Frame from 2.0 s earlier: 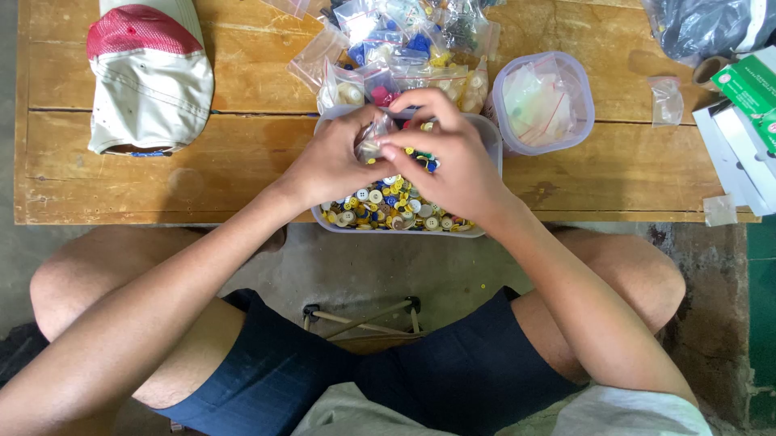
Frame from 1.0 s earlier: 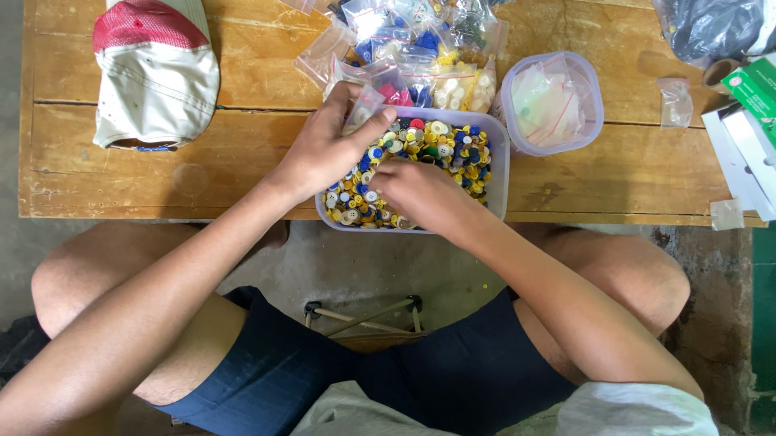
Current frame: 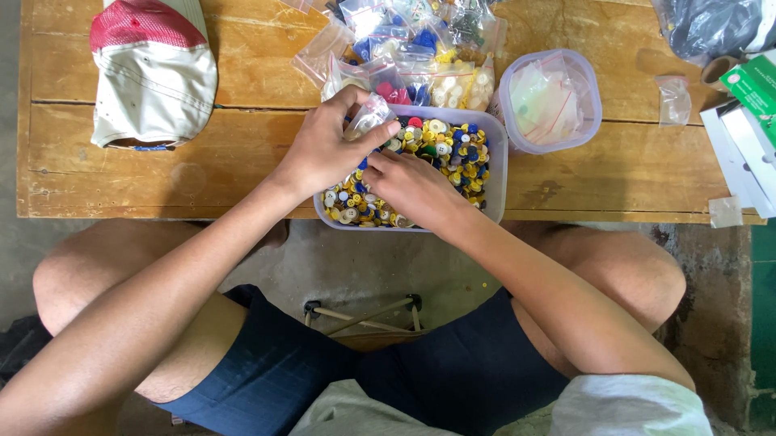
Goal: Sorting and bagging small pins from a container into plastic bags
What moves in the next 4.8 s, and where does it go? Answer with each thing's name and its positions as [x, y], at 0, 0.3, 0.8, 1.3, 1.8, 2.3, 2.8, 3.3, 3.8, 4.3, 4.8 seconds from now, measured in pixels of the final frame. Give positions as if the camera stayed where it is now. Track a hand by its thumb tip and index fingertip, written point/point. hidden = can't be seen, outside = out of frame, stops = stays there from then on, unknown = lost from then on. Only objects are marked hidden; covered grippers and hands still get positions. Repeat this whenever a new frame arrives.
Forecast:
small clear zip bag of cream buttons: [370, 117] [366, 118] [380, 147] [378, 143] [368, 94] [355, 108] [375, 110] [382, 121] [372, 105] [373, 105] [365, 106]
left hand: [392, 124]/[379, 110] [387, 124]/[376, 110] [391, 165]/[390, 135] [401, 166]/[398, 134] [387, 104]/[380, 91] [384, 102]/[370, 81] [389, 127]/[390, 106] [394, 115]/[399, 96] [387, 104]/[391, 112] [382, 104]/[398, 107] [375, 108]/[392, 107]
right hand: [377, 189]/[371, 177] [381, 178]/[376, 174] [409, 133]/[401, 127] [404, 132]/[386, 121] [410, 114]/[406, 120] [389, 185]/[366, 187] [416, 111]/[416, 102] [434, 99]/[426, 90] [434, 161]/[434, 139] [431, 147]/[422, 133] [438, 163]/[441, 145]

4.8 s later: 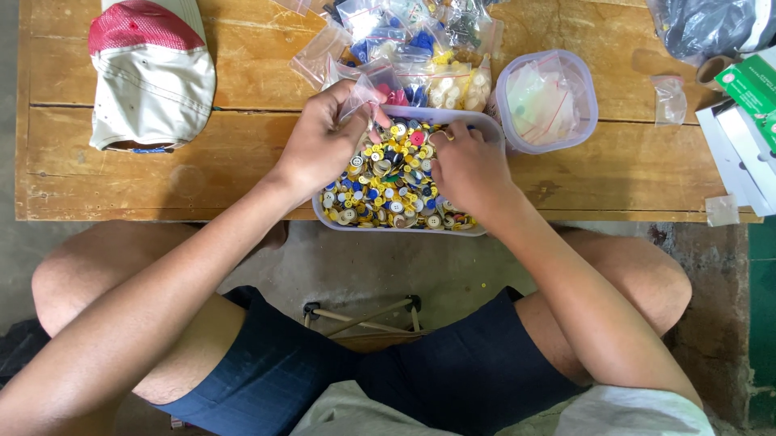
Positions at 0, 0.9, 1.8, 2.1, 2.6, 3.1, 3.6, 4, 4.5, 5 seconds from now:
left hand: [372, 108]/[388, 107] [364, 86]/[371, 81] [329, 63]/[354, 67] [333, 69]/[358, 68] [329, 72]/[374, 104] [337, 73]/[380, 81] [342, 76]/[379, 82] [351, 77]/[381, 78] [372, 88]/[384, 117] [356, 75]/[378, 113]
right hand: [435, 162]/[438, 144] [425, 192]/[426, 186] [365, 214]/[342, 213] [390, 198]/[375, 198] [418, 179]/[414, 188] [387, 197]/[399, 213] [406, 188]/[411, 191] [379, 225]/[399, 181] [395, 178]/[397, 176] [364, 190]/[351, 141]

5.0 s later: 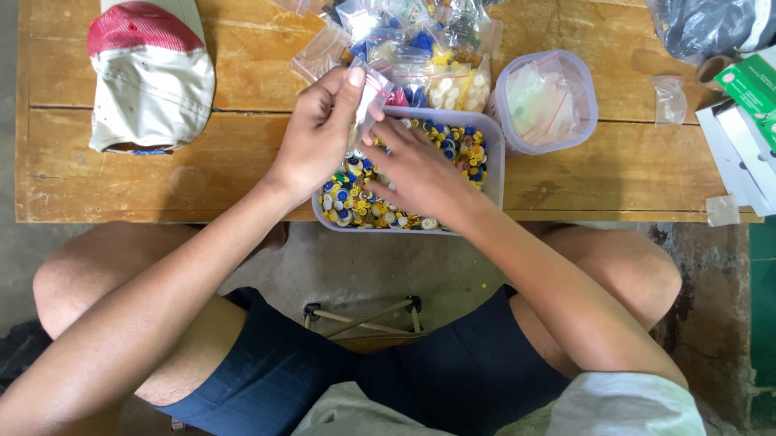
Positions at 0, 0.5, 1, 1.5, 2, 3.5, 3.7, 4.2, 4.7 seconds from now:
small clear zip bag of cream buttons: [371, 103] [369, 107] [366, 114] [365, 124] [383, 129] [360, 101] [347, 97] [353, 106] [373, 130]
left hand: [358, 75]/[380, 113] [357, 75]/[382, 91] [370, 89]/[376, 114] [393, 121]/[391, 97] [401, 148]/[406, 109] [369, 81]/[373, 72] [359, 70]/[353, 65] [343, 76]/[378, 67] [375, 91]/[399, 109]
right hand: [365, 189]/[352, 141] [402, 169]/[388, 143] [405, 165]/[395, 157] [395, 158]/[395, 155] [410, 130]/[408, 124] [428, 131]/[408, 123] [431, 147]/[417, 135] [456, 170]/[460, 168] [433, 120]/[423, 115]

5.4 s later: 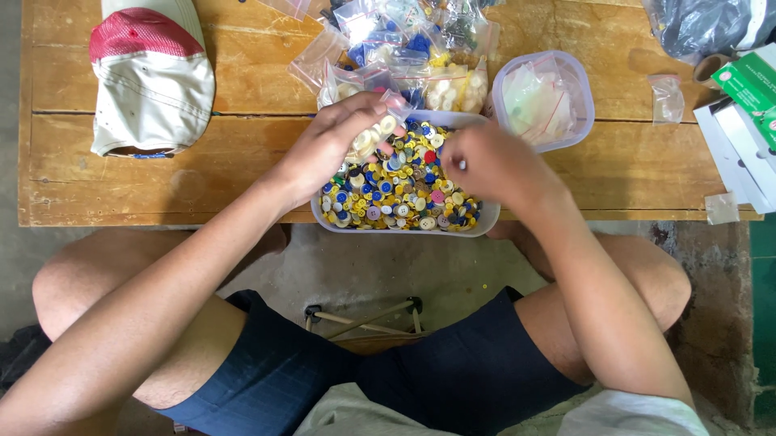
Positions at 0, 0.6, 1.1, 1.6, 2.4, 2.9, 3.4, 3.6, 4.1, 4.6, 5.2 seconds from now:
small clear zip bag of cream buttons: [377, 127] [383, 130] [383, 133] [385, 134] [385, 147] [384, 137] [395, 115] [372, 98] [384, 117] [390, 138] [370, 112]
cream round button: hidden [436, 186] [425, 195] [421, 180] [414, 143] [399, 135] hidden hidden hidden hidden hidden
left hand: [381, 106]/[404, 100] [388, 119]/[403, 102] [391, 125]/[405, 107] [393, 125]/[406, 108] [399, 162]/[409, 120] [406, 157]/[404, 107] [403, 152]/[412, 125] [390, 126]/[382, 119] [381, 128]/[387, 122] [401, 145]/[411, 133] [404, 139]/[391, 103]
right hand: [445, 163]/[449, 170] [438, 186]/[428, 187] [422, 206]/[423, 199] [437, 224]/[435, 216] [430, 147]/[409, 128] [417, 134]/[398, 118] [441, 102]/[442, 78] [451, 157]/[442, 151] [437, 153]/[435, 152] [416, 126]/[416, 120] [431, 107]/[428, 111]

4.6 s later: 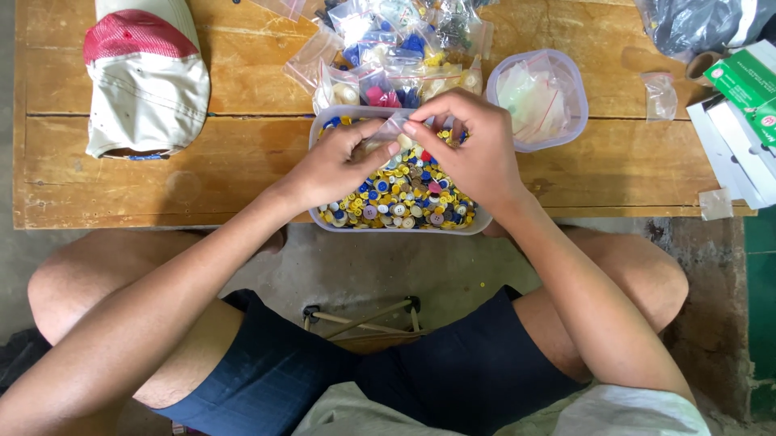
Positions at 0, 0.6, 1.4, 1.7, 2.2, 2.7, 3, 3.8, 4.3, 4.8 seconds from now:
small clear zip bag of cream buttons: [386, 136] [366, 110] [358, 132] [358, 131] [359, 133] [390, 140] [392, 129] [386, 151] [388, 135] [394, 126]
left hand: [397, 142]/[407, 131] [399, 136]/[386, 101] [358, 153]/[361, 141] [356, 152]/[356, 132] [365, 158]/[361, 142] [394, 157]/[401, 132] [410, 151]/[406, 115] [384, 167]/[391, 144] [407, 161]/[388, 126] [414, 146]/[397, 119]
right hand: [411, 123]/[411, 117] [426, 105]/[424, 109] [427, 156]/[424, 141] [427, 154]/[425, 142] [427, 146]/[427, 142] [406, 133]/[400, 117] [417, 103]/[409, 103] [416, 164]/[419, 155] [418, 147]/[412, 147] [414, 116]/[409, 116]

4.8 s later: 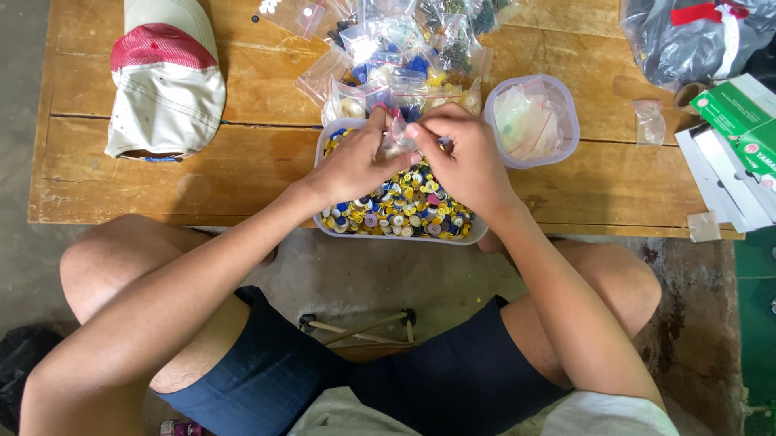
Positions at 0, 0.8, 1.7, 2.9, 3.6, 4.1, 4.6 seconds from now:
small clear zip bag of cream buttons: [396, 138] [354, 95] [345, 99] [350, 101] stops
left hand: [415, 157]/[399, 132] [361, 64]/[361, 62] [337, 59]/[348, 73] [359, 80]/[324, 56] [370, 79]/[340, 56] [375, 83]/[357, 79] [375, 91]/[355, 86]
right hand: [415, 129]/[410, 129] [343, 226]/[323, 202] [396, 198]/[391, 188] [382, 205]/[383, 187] [370, 204]/[359, 168] [327, 213]/[327, 201] [349, 181]/[347, 182]

